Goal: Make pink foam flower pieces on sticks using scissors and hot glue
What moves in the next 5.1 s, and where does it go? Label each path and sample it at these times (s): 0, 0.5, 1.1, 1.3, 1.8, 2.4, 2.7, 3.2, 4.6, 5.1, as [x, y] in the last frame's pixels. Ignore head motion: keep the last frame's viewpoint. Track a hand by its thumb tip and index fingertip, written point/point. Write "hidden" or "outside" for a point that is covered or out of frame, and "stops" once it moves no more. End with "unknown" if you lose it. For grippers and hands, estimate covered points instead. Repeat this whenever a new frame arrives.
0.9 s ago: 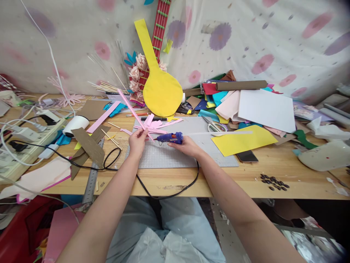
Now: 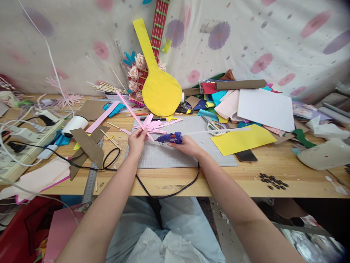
pink foam strip on a stick: [139, 123] [140, 123] [143, 123] [143, 123] [144, 123] [150, 125] [152, 125] [153, 125] [158, 132] [158, 132]
blue hot glue gun: [172, 138] [172, 137] [172, 136] [172, 136] [174, 136] [172, 138] [172, 137] [171, 139] [177, 131] [177, 130]
left hand: [148, 129]/[147, 128] [148, 130]/[148, 128] [151, 131]/[150, 129] [150, 130]/[150, 129] [151, 131]/[150, 129] [152, 132]/[153, 131] [152, 132]/[154, 132] [153, 132]/[154, 132] [156, 136]/[157, 138] [157, 137]/[157, 139]
right hand: [169, 144]/[168, 142] [169, 143]/[168, 140] [169, 142]/[167, 138] [169, 142]/[168, 139] [171, 143]/[171, 141] [169, 144]/[168, 142] [169, 143]/[168, 140] [168, 146]/[169, 144] [172, 137]/[174, 137] [173, 135]/[174, 136]

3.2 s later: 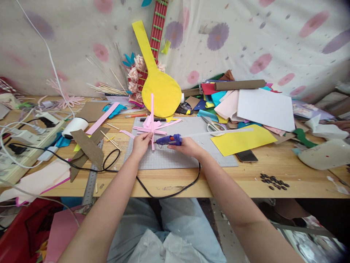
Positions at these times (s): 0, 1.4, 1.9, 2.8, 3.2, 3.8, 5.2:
pink foam strip on a stick: [153, 126] [158, 133] [158, 133] [135, 125] [138, 128] [137, 128] [135, 129]
blue hot glue gun: [171, 140] [176, 132] [177, 131] [199, 124] stops
left hand: [153, 133]/[154, 133] [156, 137]/[157, 139] [157, 138]/[157, 140] [145, 129]/[144, 129] [148, 131]/[148, 131] [149, 131]/[148, 131] [141, 128]/[142, 129]
right hand: [168, 147]/[169, 145] [172, 138]/[174, 137] [173, 136]/[174, 137] [194, 128]/[202, 126] [170, 141]/[172, 138] [152, 137]/[154, 140] [154, 139]/[155, 141]

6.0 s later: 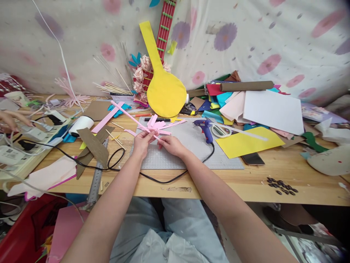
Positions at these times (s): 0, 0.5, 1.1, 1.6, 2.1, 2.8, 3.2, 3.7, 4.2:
pink foam strip on a stick: [143, 127] [143, 126] [136, 128] [136, 128] [137, 129] [155, 121] [154, 123] [153, 128] [152, 128]
white-handled scissors: [219, 129] [219, 129] [219, 129] [219, 129] [215, 129] [208, 146] [174, 139] [171, 139] [169, 139]
left hand: [154, 131]/[153, 130] [154, 131]/[154, 131] [146, 128]/[145, 130] [145, 127]/[143, 129] [144, 128]/[144, 129] [156, 131]/[158, 126] [154, 129]/[156, 130] [156, 129]/[158, 133] [155, 129]/[157, 133]
right hand: [158, 140]/[158, 147] [158, 140]/[160, 146] [160, 141]/[163, 145] [207, 133]/[209, 140] [216, 129]/[218, 130] [204, 151]/[204, 150] [169, 142]/[174, 143] [164, 141]/[170, 145] [162, 141]/[169, 144]

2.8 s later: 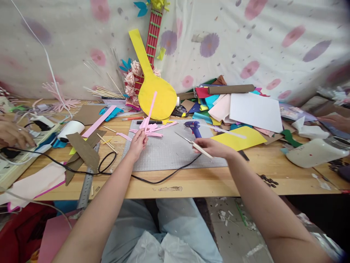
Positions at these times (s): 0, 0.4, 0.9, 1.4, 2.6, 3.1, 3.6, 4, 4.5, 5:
pink foam strip on a stick: [147, 124] [145, 126] [144, 131] [143, 132] [142, 133] [145, 138] stops
white-handled scissors: [196, 146] [164, 141] [160, 141] [159, 141] [174, 133] [163, 143] stops
left hand: [147, 134]/[150, 129] [145, 132]/[147, 133] [147, 132]/[150, 135] [146, 132]/[148, 136] [147, 131]/[151, 133] [151, 139]/[151, 138] [152, 140]/[152, 140] [151, 140]/[153, 140] [150, 139]/[152, 140] [150, 139]/[150, 145]
right hand: [193, 151]/[193, 150] [160, 145]/[165, 145] [155, 144]/[162, 147] [153, 144]/[160, 146] [172, 136]/[177, 133] [160, 149]/[165, 144] [159, 151]/[164, 146] [161, 146]/[167, 144] [159, 149]/[165, 145] [159, 150]/[166, 146]

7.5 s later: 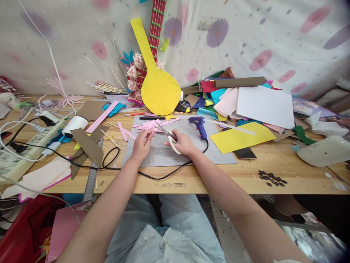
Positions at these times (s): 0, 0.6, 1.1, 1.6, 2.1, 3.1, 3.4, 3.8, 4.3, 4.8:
pink foam strip on a stick: [148, 136] [148, 137] [148, 137] [148, 137] [148, 136] [148, 139] [148, 139] [148, 138] [146, 136] [143, 130]
white-handled scissors: [170, 137] [167, 140] [166, 140] [166, 139] [167, 138] [167, 140] [166, 141] [173, 132] [177, 133] [181, 134]
left hand: [152, 135]/[155, 133] [154, 137]/[153, 135] [154, 137]/[154, 135] [153, 135]/[155, 134] [152, 134]/[155, 134] [153, 135]/[154, 139] [153, 135]/[153, 141] [153, 135]/[154, 140] [150, 132]/[149, 137] [147, 126]/[148, 129]
right hand: [165, 142]/[172, 139] [162, 147]/[168, 142] [162, 146]/[168, 141] [162, 145]/[167, 140] [163, 142]/[169, 139] [163, 146]/[168, 141] [162, 147]/[168, 142] [171, 135]/[177, 134] [181, 134]/[183, 129] [203, 110]/[203, 119]

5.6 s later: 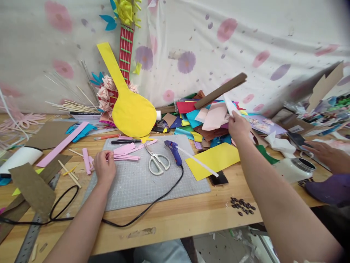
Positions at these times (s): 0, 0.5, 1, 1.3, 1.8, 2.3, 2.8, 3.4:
pink foam strip on a stick: [108, 158] [105, 171] [100, 173] [101, 173] [100, 174] [107, 177] stops
white foam sheet: [231, 107] [241, 133] stops
long brown cardboard strip: [221, 91] [238, 168] stops
pale pink foam sheet: [215, 117] [208, 128] stops
left hand: [112, 153]/[112, 154] [124, 150]/[109, 129] [116, 156]/[102, 132] [117, 157]/[108, 135] [98, 151]/[97, 157] [94, 156]/[99, 162] [87, 163]/[89, 170] [90, 162]/[92, 167]
right hand: [228, 119]/[230, 113] [185, 136]/[186, 112] [174, 147]/[175, 122] [177, 146]/[175, 125] [183, 154]/[183, 150] [176, 161]/[179, 169] [156, 169]/[160, 174] [185, 166]/[191, 168]

